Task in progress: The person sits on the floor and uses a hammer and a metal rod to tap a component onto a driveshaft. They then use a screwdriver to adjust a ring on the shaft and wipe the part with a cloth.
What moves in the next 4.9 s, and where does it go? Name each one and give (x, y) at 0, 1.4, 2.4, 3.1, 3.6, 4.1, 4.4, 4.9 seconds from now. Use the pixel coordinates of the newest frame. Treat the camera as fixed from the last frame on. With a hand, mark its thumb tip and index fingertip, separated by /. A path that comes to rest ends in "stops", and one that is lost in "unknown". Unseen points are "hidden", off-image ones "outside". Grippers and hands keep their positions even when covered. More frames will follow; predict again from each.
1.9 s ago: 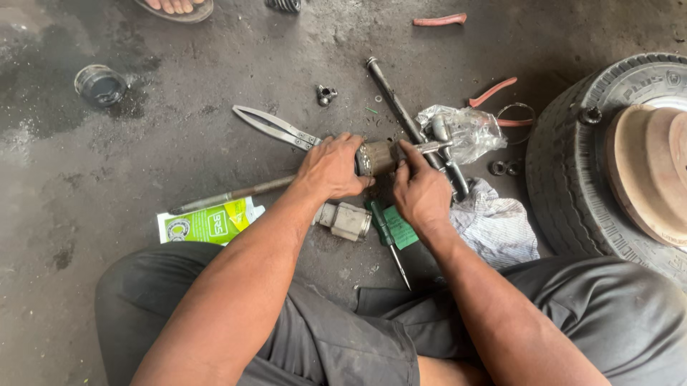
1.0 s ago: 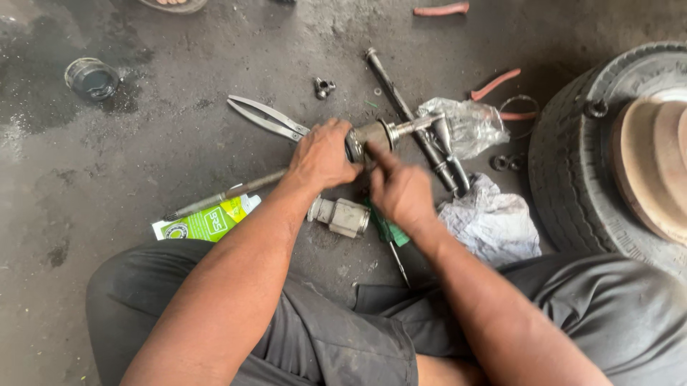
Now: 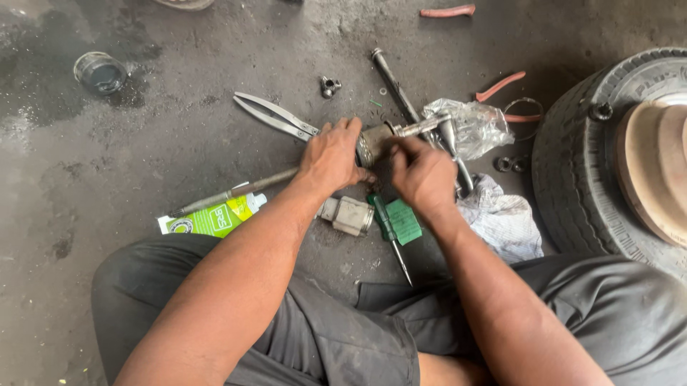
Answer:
driveshaft with joint housing and rubber boot: (372, 145) (377, 158) (382, 159) (382, 164) (374, 161) (382, 154) stops
small dark flat scraping tool: hidden (414, 147) (422, 139) (424, 140) (401, 148) (425, 134) (424, 136) (433, 128)
left hand: (365, 182)/(353, 130) (367, 188)/(361, 139) (369, 192)/(364, 138) (371, 192)/(366, 136) (371, 189)/(365, 138) (371, 189)/(364, 137) (275, 136)/(257, 111) (166, 118)/(149, 79)
right hand: (397, 148)/(392, 141) (405, 146)/(404, 140) (411, 138)/(410, 136) (411, 139)/(419, 137) (397, 146)/(400, 142) (413, 138)/(414, 135) (416, 139)/(415, 140) (419, 135)/(433, 118)

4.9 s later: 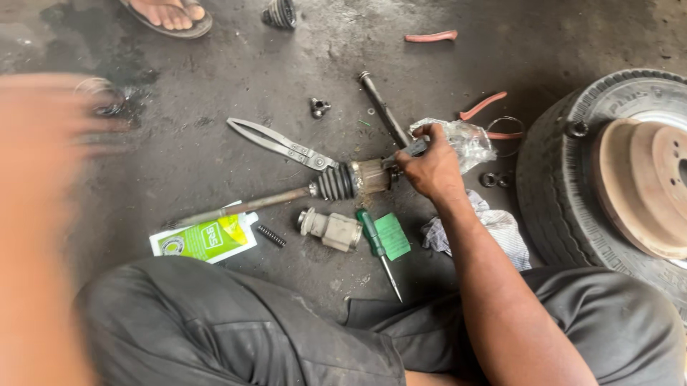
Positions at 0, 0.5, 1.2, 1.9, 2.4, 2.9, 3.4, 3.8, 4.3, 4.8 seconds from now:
small dark flat scraping tool: (414, 148) (389, 156) (391, 158) (402, 160) (393, 166) (386, 172) (405, 162) (408, 158) (409, 157) (385, 165)
left hand: (153, 143)/(138, 106) (358, 200)/(347, 162) (359, 210)/(349, 162) (362, 208)/(346, 157) (360, 200)/(348, 158) (359, 198)/(345, 154) (360, 205)/(344, 150) (359, 212)/(344, 163) (361, 209)/(343, 157) (359, 210)/(345, 162)
right hand: (401, 154)/(415, 138) (383, 160)/(388, 146) (388, 157)/(394, 140) (392, 165)/(397, 153) (388, 165)/(394, 154) (383, 170)/(388, 158) (396, 162)/(400, 153) (400, 158)/(406, 149) (400, 158)/(405, 149) (382, 163)/(391, 152)

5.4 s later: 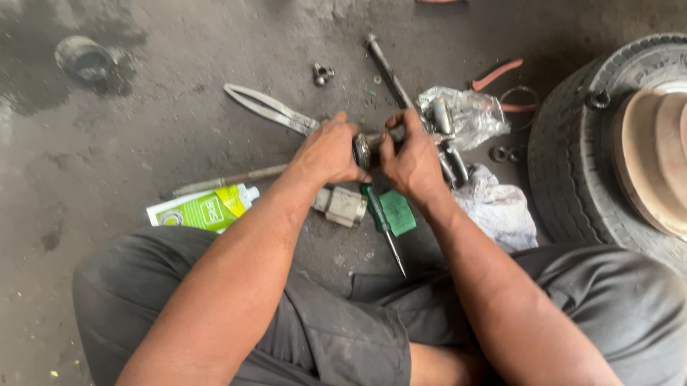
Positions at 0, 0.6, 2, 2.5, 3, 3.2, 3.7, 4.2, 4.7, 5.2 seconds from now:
small dark flat scraping tool: (393, 136) (391, 143) (400, 135) (394, 138) (420, 135) (413, 134) (420, 127) (422, 133) (404, 137) (395, 146)
right hand: (393, 133)/(400, 121) (392, 137)/(398, 124) (394, 132)/(410, 114) (391, 137)/(402, 115) (404, 138)/(415, 122) (401, 136)/(417, 116) (404, 132)/(417, 112) (406, 133)/(420, 116) (398, 137)/(411, 120) (393, 144)/(403, 126)

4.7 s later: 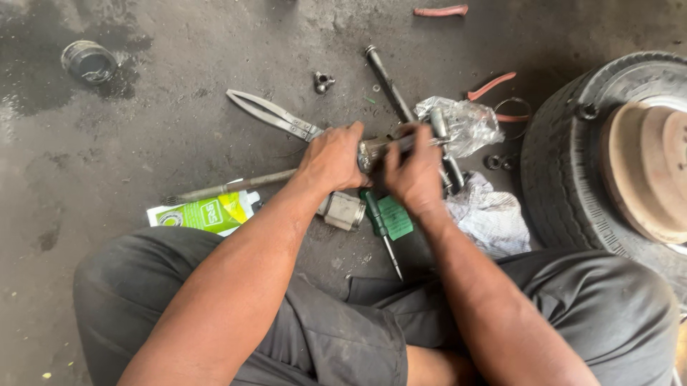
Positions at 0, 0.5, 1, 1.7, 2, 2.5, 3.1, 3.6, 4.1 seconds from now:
driveshaft with joint housing and rubber boot: (371, 154) (369, 159) (376, 154) (374, 157) (372, 159) (370, 160) (377, 155) (375, 151) (368, 137)
small dark flat scraping tool: (403, 144) (394, 152) (414, 137) (404, 145) (403, 147) (398, 146) (419, 132) (411, 145) hidden
left hand: (367, 182)/(356, 138) (362, 186)/(359, 139) (367, 194)/(358, 140) (367, 194)/(358, 139) (367, 193)/(361, 139) (361, 194)/(359, 141) (375, 186)/(356, 130) (367, 185)/(355, 137) (366, 176)/(343, 124)
right hand: (397, 143)/(410, 127) (392, 150)/(402, 132) (399, 140)/(412, 125) (399, 144)/(411, 128) (398, 145)/(410, 131) (391, 146)/(404, 129) (410, 135)/(422, 119) (394, 140)/(409, 139) (384, 144)/(391, 137)

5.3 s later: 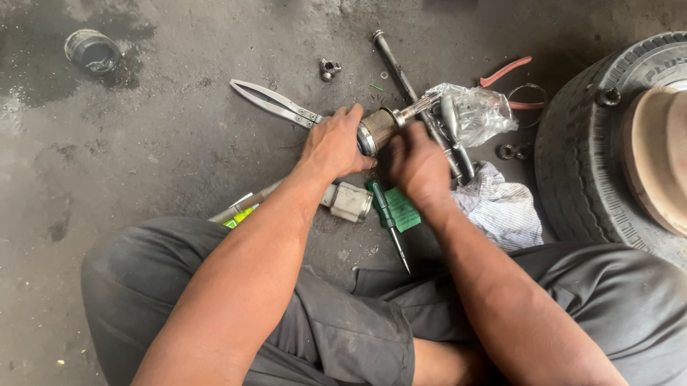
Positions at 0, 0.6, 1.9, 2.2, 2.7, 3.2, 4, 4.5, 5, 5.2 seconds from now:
left hand: (369, 167)/(355, 117) (370, 165)/(358, 114) (368, 162)/(357, 110) (366, 168)/(355, 120) (367, 166)/(356, 118) (365, 168)/(354, 120) (369, 164)/(355, 113) (372, 161)/(351, 120) (374, 163)/(348, 110) (370, 167)/(347, 99)
right hand: (389, 145)/(393, 139) (387, 147)/(388, 139) (393, 135)/(396, 136) (391, 142)/(392, 144) (388, 144)/(389, 139) (386, 149)/(390, 148) (391, 144)/(388, 140) (391, 141)/(390, 141) (406, 132)/(414, 127) (393, 138)/(400, 133)

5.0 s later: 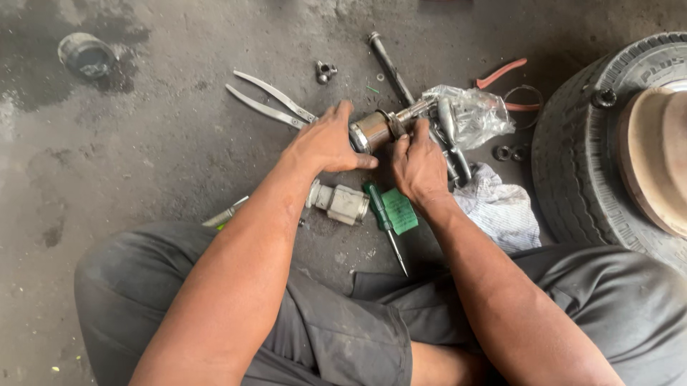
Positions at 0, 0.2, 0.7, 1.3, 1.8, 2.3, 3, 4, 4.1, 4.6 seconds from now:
left hand: (369, 167)/(344, 114) (366, 171)/(342, 103) (366, 163)/(342, 126) (364, 163)/(346, 128) (364, 162)/(343, 129) (363, 160)/(347, 131) (364, 164)/(341, 134) (364, 164)/(345, 132) (364, 158)/(346, 127) (368, 159)/(346, 124)
right hand: (402, 136)/(410, 131) (388, 141)/(396, 137) (382, 149)/(385, 135) (385, 139)/(387, 129) (383, 131)/(388, 128) (380, 138)/(383, 133) (384, 139)/(389, 131) (381, 139)/(385, 131) (378, 139)/(378, 126) (382, 141)/(385, 132)

